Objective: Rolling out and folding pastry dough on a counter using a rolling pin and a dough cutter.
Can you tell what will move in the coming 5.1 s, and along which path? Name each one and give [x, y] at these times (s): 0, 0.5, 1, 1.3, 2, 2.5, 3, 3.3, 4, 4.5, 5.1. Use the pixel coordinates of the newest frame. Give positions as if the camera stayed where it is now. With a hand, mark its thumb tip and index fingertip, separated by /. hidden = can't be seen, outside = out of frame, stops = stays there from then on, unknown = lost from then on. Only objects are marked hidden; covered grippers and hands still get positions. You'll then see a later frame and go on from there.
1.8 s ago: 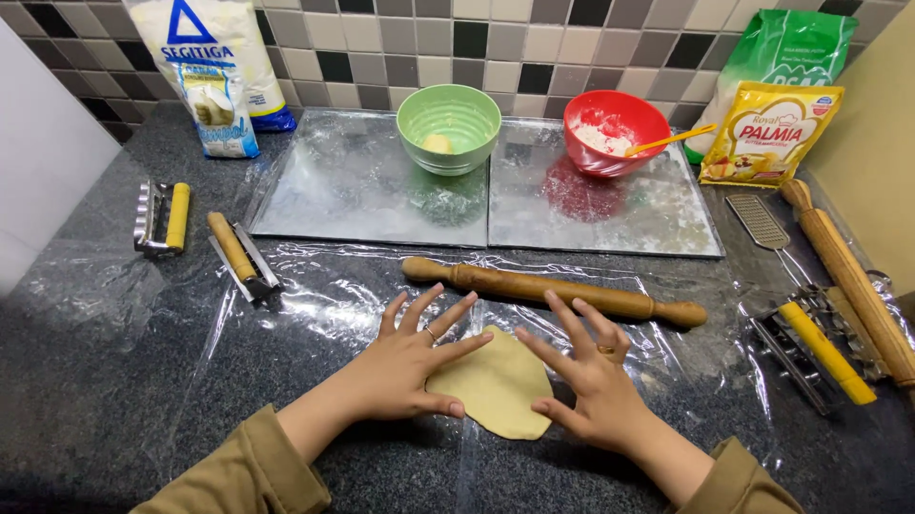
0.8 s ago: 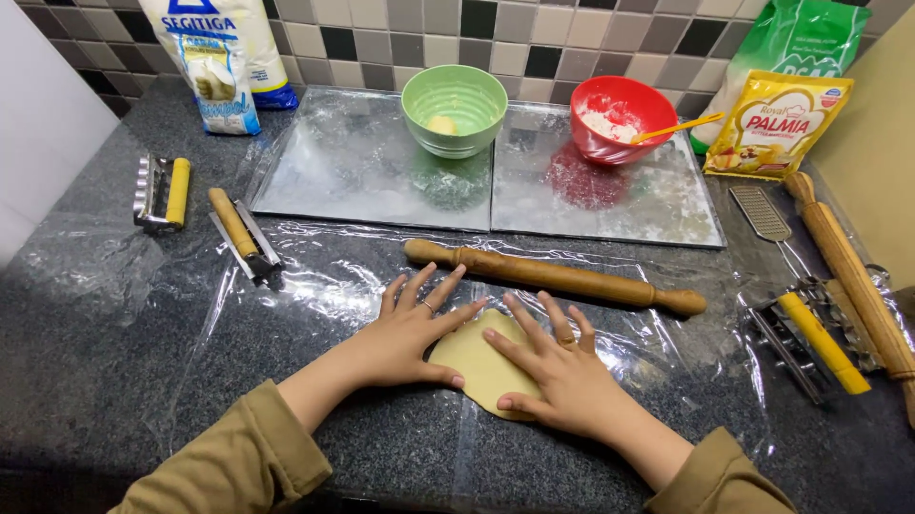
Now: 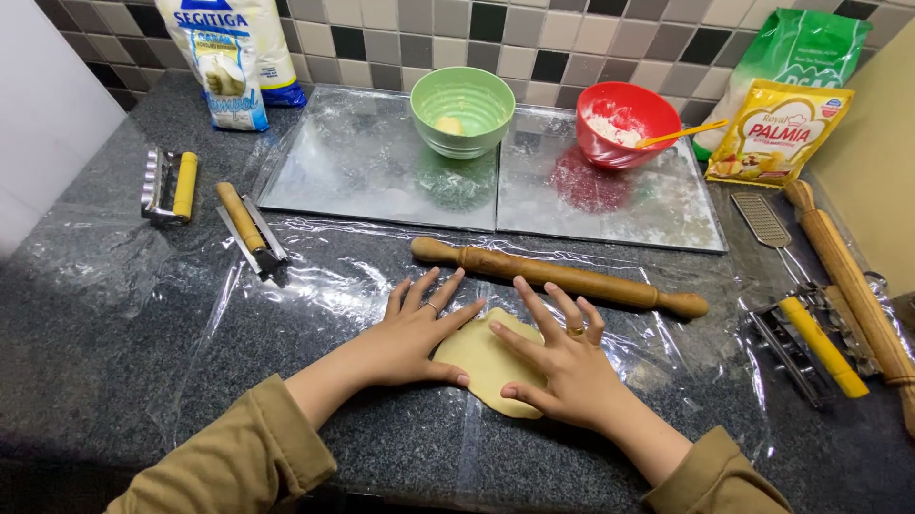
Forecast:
left hand: [471, 384]/[483, 302] [470, 385]/[483, 301] [472, 387]/[477, 307] [472, 386]/[476, 308] [460, 321]/[460, 263] [467, 339]/[457, 330] [466, 366]/[466, 330] [460, 377]/[473, 336] [470, 396]/[486, 335] [476, 415]/[483, 370] [482, 426]/[494, 358]
right hand: [501, 391]/[490, 329] [501, 393]/[489, 333] [497, 401]/[492, 340] [517, 390]/[510, 353] [499, 383]/[500, 344] [446, 397]/[461, 353] [471, 359]/[492, 324] [493, 358]/[507, 328] [475, 414]/[503, 396] [495, 392]/[502, 357] [500, 407]/[525, 390]

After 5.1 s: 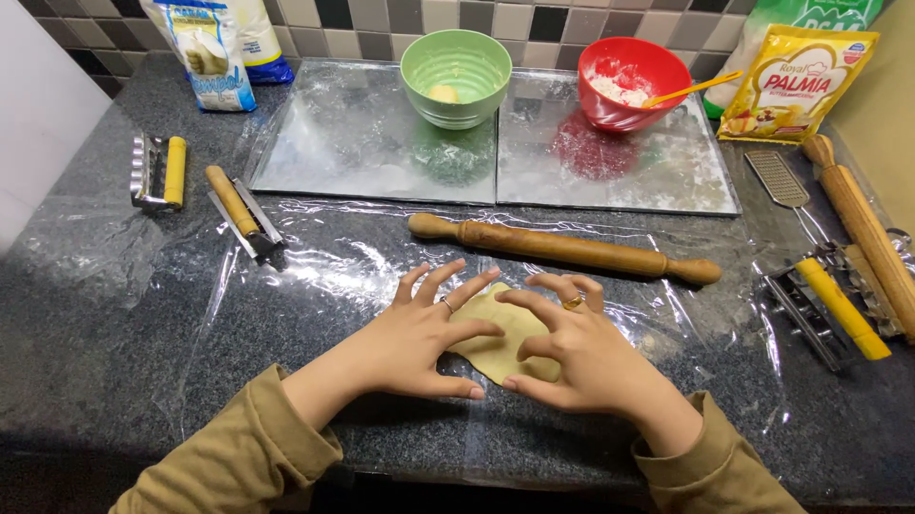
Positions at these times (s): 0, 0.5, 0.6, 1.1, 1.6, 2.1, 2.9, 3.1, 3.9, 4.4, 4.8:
left hand: [486, 404]/[496, 334] [484, 390]/[496, 326] [480, 375]/[481, 328] [483, 305]/[480, 297] [483, 339]/[478, 324] [477, 376]/[459, 348] [488, 324]/[495, 294] [487, 322]/[494, 283] [484, 344]/[483, 313] [483, 339]/[486, 302] [485, 357]/[492, 331]
right hand: [504, 383]/[530, 366] [516, 365]/[542, 351] [517, 356]/[544, 344] [502, 302]/[499, 259] [511, 314]/[512, 308] [525, 373]/[527, 349] [516, 311]/[522, 300] [505, 324]/[512, 312] [510, 330]/[524, 319] [493, 368]/[507, 331] [505, 353]/[542, 340]

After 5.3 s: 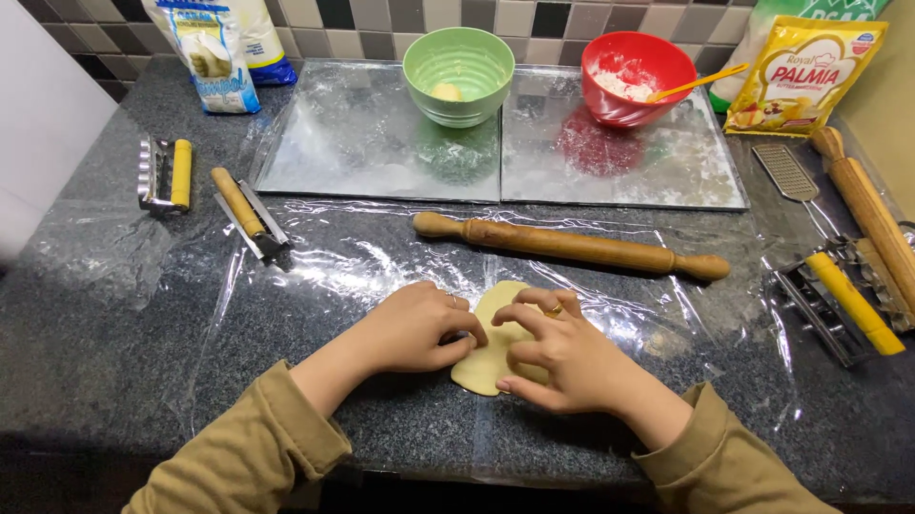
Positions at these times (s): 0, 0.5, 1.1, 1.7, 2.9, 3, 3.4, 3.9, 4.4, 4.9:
flat sheet of pastry dough: [499, 340] [500, 341] [509, 338] [508, 349] [489, 315] [491, 310] [486, 315] [486, 313] [484, 315] [479, 311]
left hand: [475, 347]/[474, 341] [475, 353]/[472, 350] [497, 411]/[501, 385] [502, 295]/[496, 281] [469, 312]/[472, 284] [468, 298]/[471, 261] [499, 339]/[485, 275] [496, 345]/[455, 267] [502, 350]/[485, 277] [471, 289]/[437, 230]
right hand: [498, 382]/[523, 370] [499, 392]/[527, 374] [527, 404]/[546, 389] [503, 289]/[501, 268] [532, 307]/[522, 285] [530, 307]/[523, 281] [469, 359]/[476, 273] [478, 357]/[511, 272] [467, 375]/[476, 282] [477, 368]/[499, 258]

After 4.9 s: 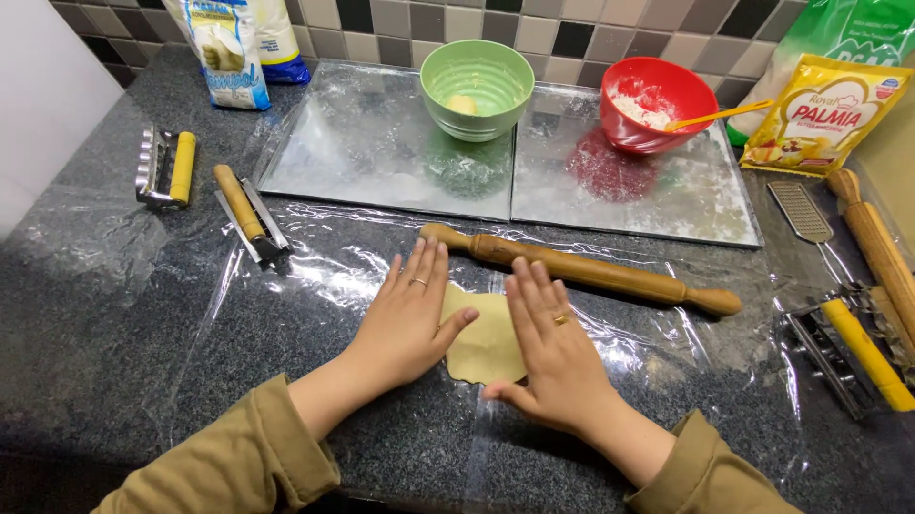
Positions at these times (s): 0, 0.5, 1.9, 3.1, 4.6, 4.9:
flat sheet of pastry dough: [483, 334] [485, 341] [483, 347] [496, 355] [478, 352] [477, 351]
left hand: [476, 310]/[445, 246] [481, 342]/[483, 281] [478, 350]/[476, 279] [465, 308]/[460, 300] [491, 387]/[469, 301] [488, 384]/[453, 287]
right hand: [478, 396]/[509, 282] [484, 395]/[512, 293] [489, 361]/[514, 291] [517, 322]/[517, 302] [466, 392]/[497, 302] [470, 382]/[518, 296]

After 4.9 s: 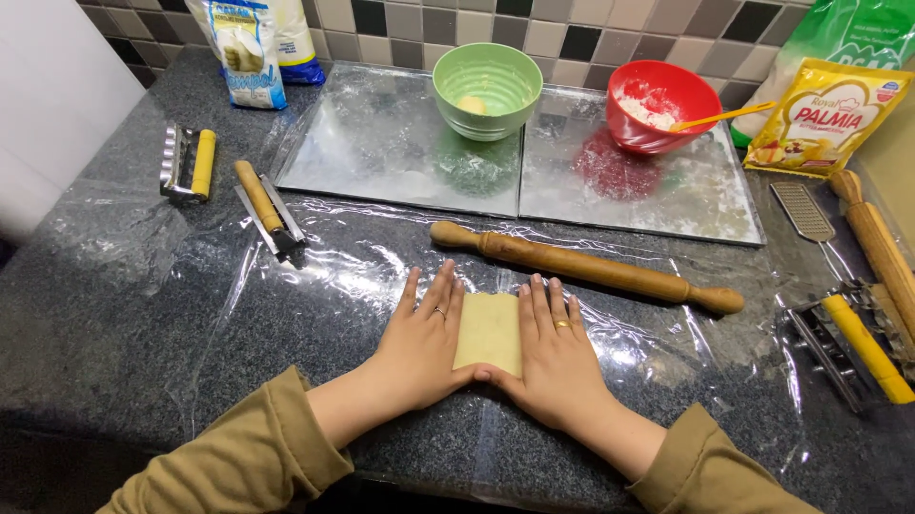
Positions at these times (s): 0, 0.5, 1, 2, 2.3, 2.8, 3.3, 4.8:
flat sheet of pastry dough: [489, 333] [488, 338] [515, 329] [487, 343] [478, 342] [516, 354] stops
metal dough cutter with wooden handle: [269, 208] [269, 208] [269, 208] [269, 208] [269, 208] [299, 178] [521, 331] [283, 171]
left hand: [495, 374]/[462, 280] [480, 289]/[451, 225] [500, 346]/[500, 262] [503, 424]/[490, 300] [422, 233]/[378, 166] [273, 189]/[276, 156] [491, 296]/[537, 291] [274, 170]/[259, 155]
right hand: [478, 373]/[525, 290] [463, 419]/[455, 319] [482, 437]/[458, 382] [476, 394]/[494, 306] [486, 373]/[496, 301] [495, 361]/[498, 298] [620, 269]/[536, 281] [807, 270]/[838, 256]

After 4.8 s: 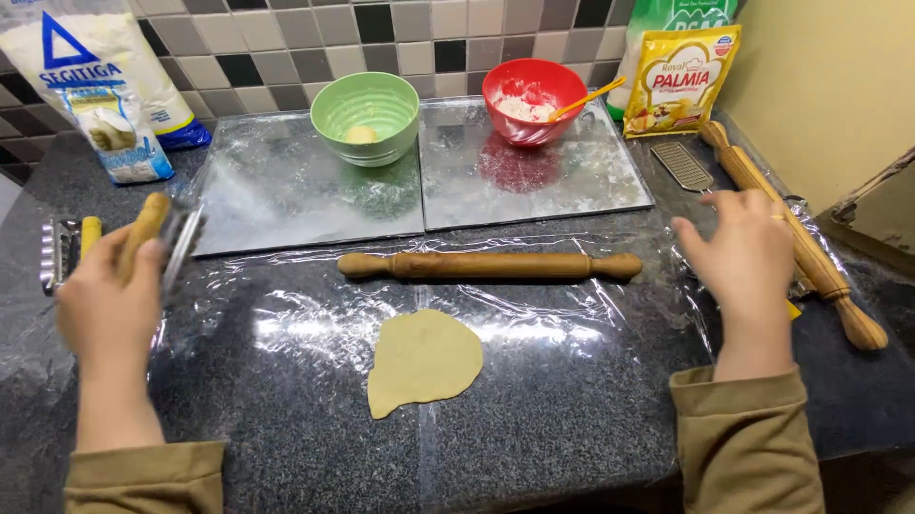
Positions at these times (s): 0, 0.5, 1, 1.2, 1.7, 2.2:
metal dough cutter with wooden handle: [162, 243] [112, 284] [172, 244] [383, 275] [416, 312] [448, 334]
round-pattern metal cutter with long yellow handle: [791, 308] [768, 242] [723, 237] [549, 279] [487, 317] [541, 288]
left hand: [152, 245]/[135, 232] [101, 284]/[82, 275] [138, 236]/[173, 236] [372, 255]/[401, 262] [392, 277]/[417, 316] [426, 336]/[421, 340]
right hand: [678, 222]/[701, 202] [781, 219]/[739, 212] [733, 212]/[711, 226] [575, 246]/[550, 257] [496, 264]/[477, 297] [574, 260]/[550, 261]

